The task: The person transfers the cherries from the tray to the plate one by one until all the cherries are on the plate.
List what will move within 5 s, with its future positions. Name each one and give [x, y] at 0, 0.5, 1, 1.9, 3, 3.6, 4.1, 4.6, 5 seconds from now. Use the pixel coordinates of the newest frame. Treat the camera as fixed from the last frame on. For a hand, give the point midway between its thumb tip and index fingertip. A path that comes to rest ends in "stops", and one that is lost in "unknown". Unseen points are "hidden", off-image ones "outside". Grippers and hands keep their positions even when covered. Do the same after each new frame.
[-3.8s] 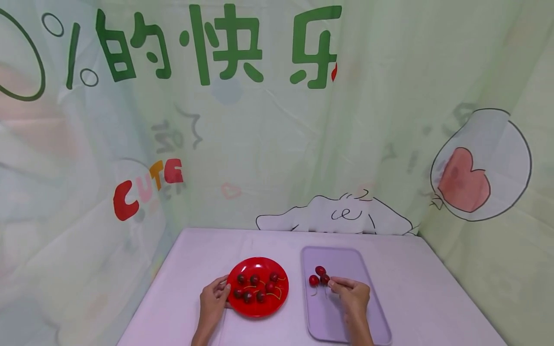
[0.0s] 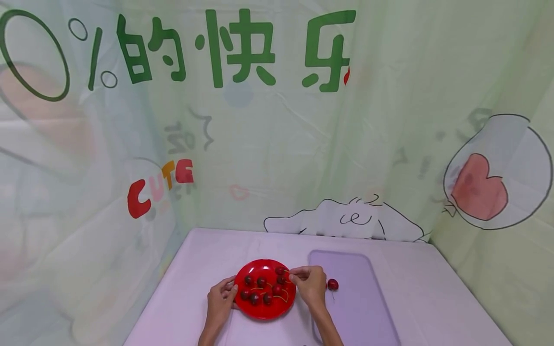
dark red cherry: [280, 271] [277, 272] [276, 274] [273, 280] stops
right hand: [303, 273] [299, 273] [296, 273] [291, 277] [305, 274] [325, 274] [345, 276] [351, 284] [347, 292]

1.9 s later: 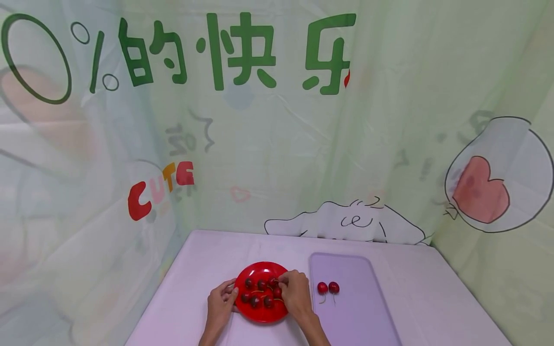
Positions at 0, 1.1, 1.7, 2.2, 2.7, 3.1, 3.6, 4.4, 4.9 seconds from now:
right hand: [291, 279] [305, 277] [326, 277] [346, 279] [351, 287] [348, 295] [347, 299] [351, 298] [352, 294]

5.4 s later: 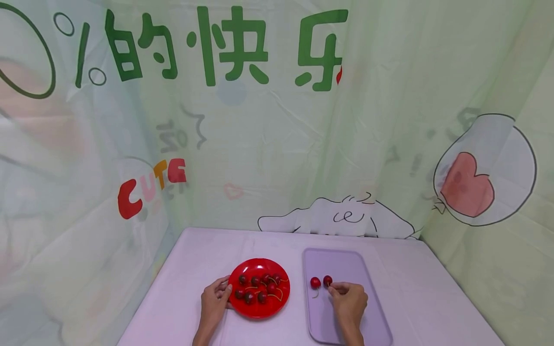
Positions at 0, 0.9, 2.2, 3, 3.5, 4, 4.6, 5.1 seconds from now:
dark red cherry: [327, 281] [325, 278] [314, 273] [297, 270] [283, 265] [273, 264] [263, 268] [258, 270]
right hand: [344, 285] [343, 281] [336, 275] [319, 269] [306, 263] [296, 263] [282, 263] [275, 267]

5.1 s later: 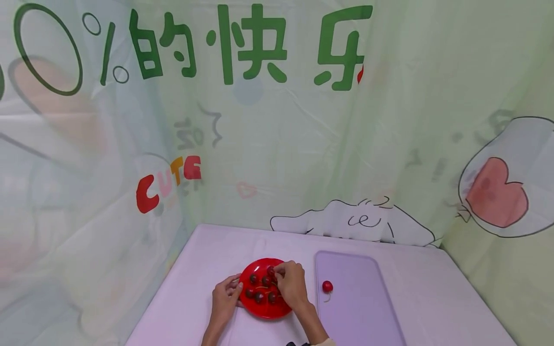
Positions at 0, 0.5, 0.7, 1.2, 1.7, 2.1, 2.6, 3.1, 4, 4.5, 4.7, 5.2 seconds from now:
right hand: [287, 269] [285, 272] [285, 273] [297, 269] [324, 266] [342, 271] [348, 287] [345, 295] stops

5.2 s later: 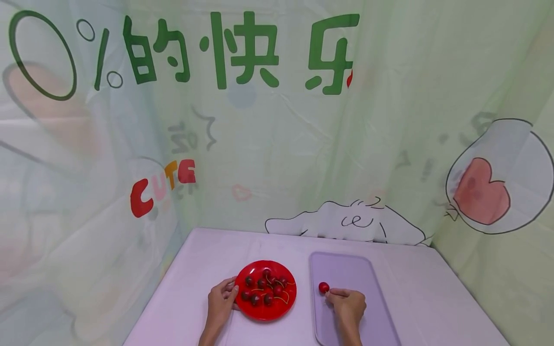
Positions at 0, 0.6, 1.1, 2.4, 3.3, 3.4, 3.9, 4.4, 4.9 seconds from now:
bright red cherry: [324, 287] [324, 286] [321, 281] [310, 272] [303, 272] [301, 272] [294, 269] [285, 268] [275, 267]
right hand: [341, 292] [342, 291] [339, 284] [330, 275] [322, 274] [320, 274] [314, 271] [304, 270] [291, 270]

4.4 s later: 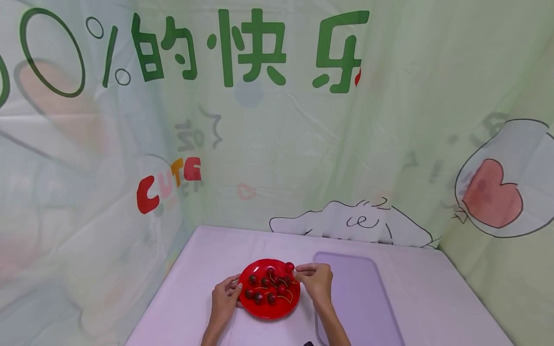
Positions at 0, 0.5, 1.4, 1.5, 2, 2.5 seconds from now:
bright red cherry: [289, 267] [279, 266] [264, 271] [263, 271] stops
right hand: [308, 269] [295, 269] [282, 270] stops

